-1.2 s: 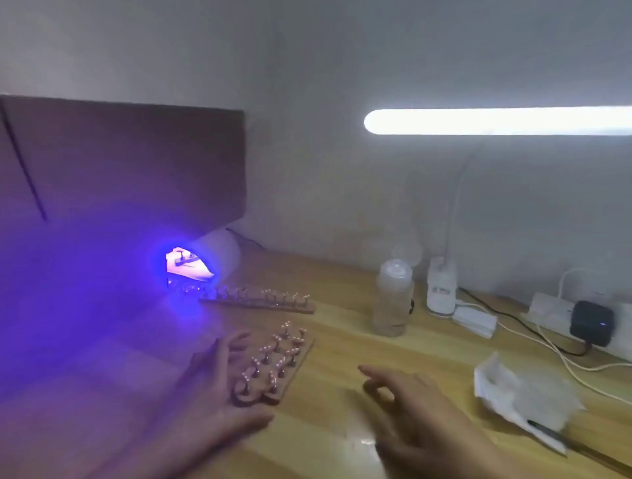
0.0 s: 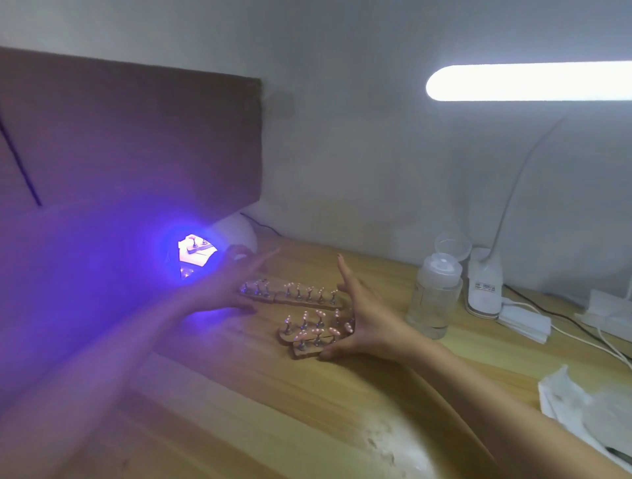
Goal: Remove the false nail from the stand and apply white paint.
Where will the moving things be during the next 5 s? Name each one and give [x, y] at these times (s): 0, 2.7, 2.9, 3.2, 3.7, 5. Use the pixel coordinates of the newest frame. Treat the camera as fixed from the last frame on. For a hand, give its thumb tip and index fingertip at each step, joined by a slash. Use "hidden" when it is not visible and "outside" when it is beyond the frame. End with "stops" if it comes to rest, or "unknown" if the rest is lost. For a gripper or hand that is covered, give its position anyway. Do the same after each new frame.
rectangular wooden nail stand: [324, 344] outside stops
rounded wooden nail stand: [311, 329] [401, 377] stops
brown nail brush: [622, 456] outside outside outside outside outside
pink polka-dot false nail on a peg: hidden outside outside outside outside [594, 354]
right hand: [316, 356]/[339, 253] outside outside outside outside outside

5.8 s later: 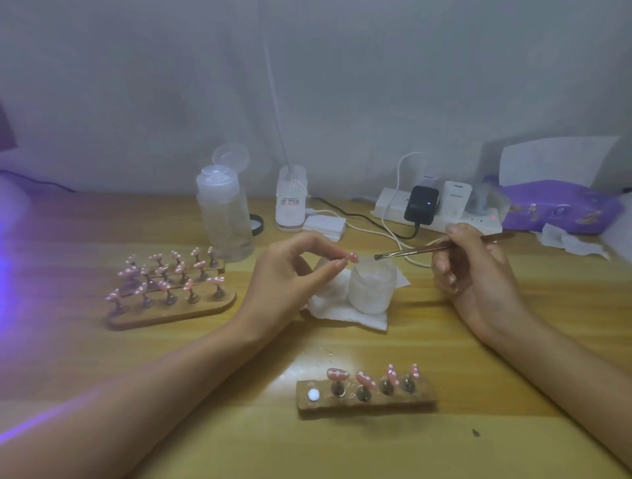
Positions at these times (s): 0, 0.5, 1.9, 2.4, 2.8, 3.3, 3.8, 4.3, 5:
brown nail brush: [444, 246] [437, 246] [433, 248] [436, 249] [435, 252] [487, 225] [419, 269] [407, 256] [486, 186]
small frosted jar: [372, 286] [372, 286] [372, 286] [372, 286] [372, 286] [372, 286] [376, 286] [368, 270] [352, 293]
pink polka-dot false nail on a peg: [352, 258] [358, 264] [362, 270] [361, 270] [361, 270] [342, 254] [323, 293] [318, 302] [333, 216]
left hand: [345, 260]/[347, 262] [350, 273]/[343, 273] [358, 279]/[347, 283] [354, 279]/[347, 283] [355, 280]/[346, 284] [336, 263]/[328, 269] [317, 299]/[313, 298] [313, 306]/[310, 306] [336, 223]/[330, 221]
right hand: [446, 224]/[447, 245] [441, 225]/[445, 245] [434, 223]/[444, 248] [440, 224]/[445, 248] [431, 228]/[444, 252] [448, 230]/[430, 225] [379, 320]/[385, 275] [364, 294]/[371, 258] [474, 145]/[422, 182]

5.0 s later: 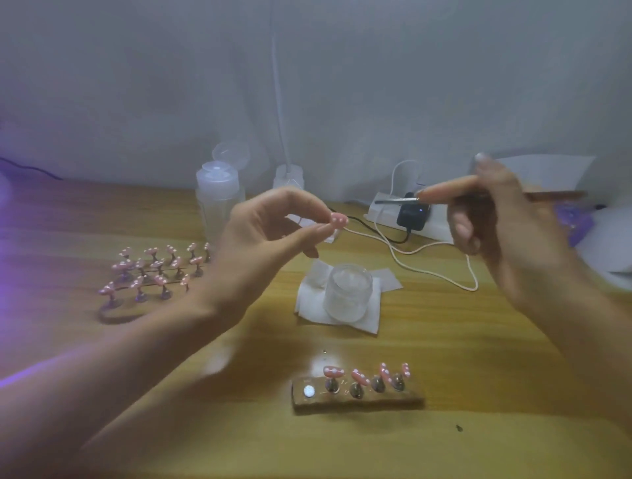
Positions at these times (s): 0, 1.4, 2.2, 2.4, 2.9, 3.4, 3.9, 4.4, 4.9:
brown nail brush: [479, 198] [414, 255] [406, 261] stops
pink polka-dot false nail on a peg: [338, 220] [327, 267] [334, 274] stops
left hand: [339, 226]/[333, 224] [321, 272]/[319, 272] [326, 279]/[318, 277] [326, 281]/[319, 278] [327, 283]/[318, 281] [328, 286]/[318, 287] [330, 288]/[318, 290] stops
right hand: [470, 160]/[420, 191] [418, 236]/[427, 252] [415, 241]/[424, 259] [412, 237]/[423, 257] [416, 235]/[423, 256] [417, 235]/[424, 256] [417, 235]/[427, 256] [415, 240]/[425, 257] [411, 236]/[422, 259]

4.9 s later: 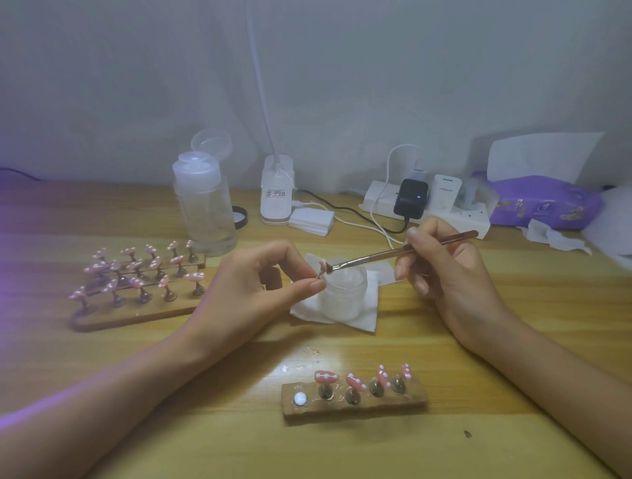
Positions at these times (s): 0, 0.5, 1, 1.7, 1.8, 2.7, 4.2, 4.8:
right hand: [409, 224]/[421, 248] [415, 222]/[425, 245] [412, 229]/[424, 249] [423, 223]/[433, 246] [420, 223]/[429, 246] [417, 218]/[425, 244] [412, 221]/[422, 246] [409, 227]/[421, 251]

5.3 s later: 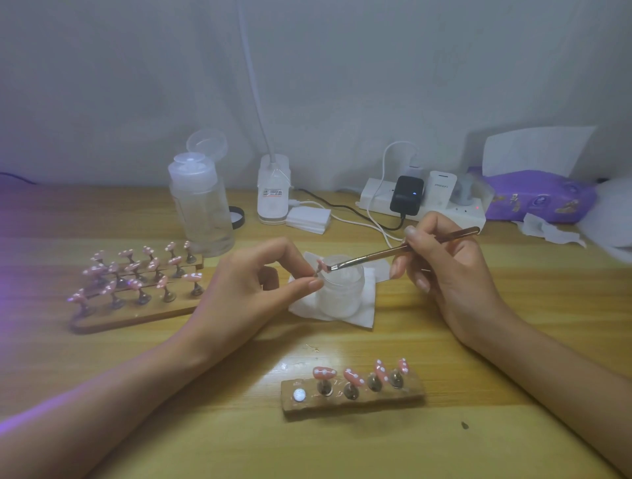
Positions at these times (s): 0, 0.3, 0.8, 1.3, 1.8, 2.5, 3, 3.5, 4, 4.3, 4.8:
brown nail brush: [403, 249] [401, 246] [403, 250] [401, 248] [404, 249] [400, 245] [401, 246] [400, 248] [402, 250] [401, 248] [419, 240]
right hand: [407, 225]/[417, 245] [408, 221]/[418, 244] [410, 228]/[421, 246] [408, 223]/[417, 245] [407, 224]/[420, 246] [412, 219]/[419, 242] [409, 220]/[421, 242] [405, 224]/[417, 245] [408, 226]/[420, 246] [408, 222]/[420, 245] [421, 216]/[437, 237]

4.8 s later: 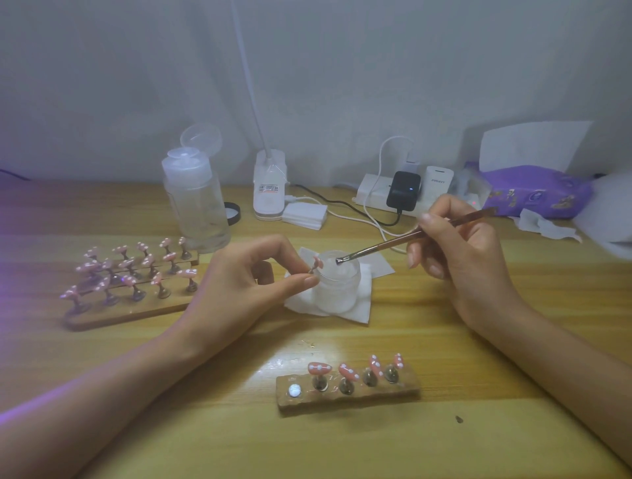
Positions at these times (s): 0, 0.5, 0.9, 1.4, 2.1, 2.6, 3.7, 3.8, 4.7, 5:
rectangular wooden nail stand: [348, 388] [348, 388] [348, 388] [348, 388] [346, 380] [336, 348] stops
brown nail brush: [415, 235] [438, 231] [456, 216] [417, 240] [418, 241] [417, 241] [385, 231] [385, 234] [407, 237] [406, 235]
pink polka-dot false nail on a peg: [318, 263] [317, 262] [313, 258] [291, 362] [294, 363] [286, 339] stops
pink polka-dot false nail on a peg: [319, 369] [319, 369] [319, 369] [319, 369] [319, 369] [304, 331] [302, 219] [302, 229] [309, 255] [314, 258]
left hand: [316, 279]/[301, 280] [315, 279]/[300, 281] [311, 267]/[304, 270] [301, 380]/[297, 363] [303, 387]/[305, 341] [307, 349]/[307, 339] [312, 229]/[304, 230] [309, 238]/[302, 238] [309, 260]/[305, 262] [310, 266]/[303, 267]
right hand: [417, 212]/[433, 232] [429, 222]/[433, 217] [452, 205]/[454, 208] [427, 220]/[426, 236] [426, 222]/[425, 236] [424, 221]/[422, 236] [366, 217]/[383, 233] [362, 221]/[382, 238] [423, 216]/[425, 234] [424, 212]/[425, 235]

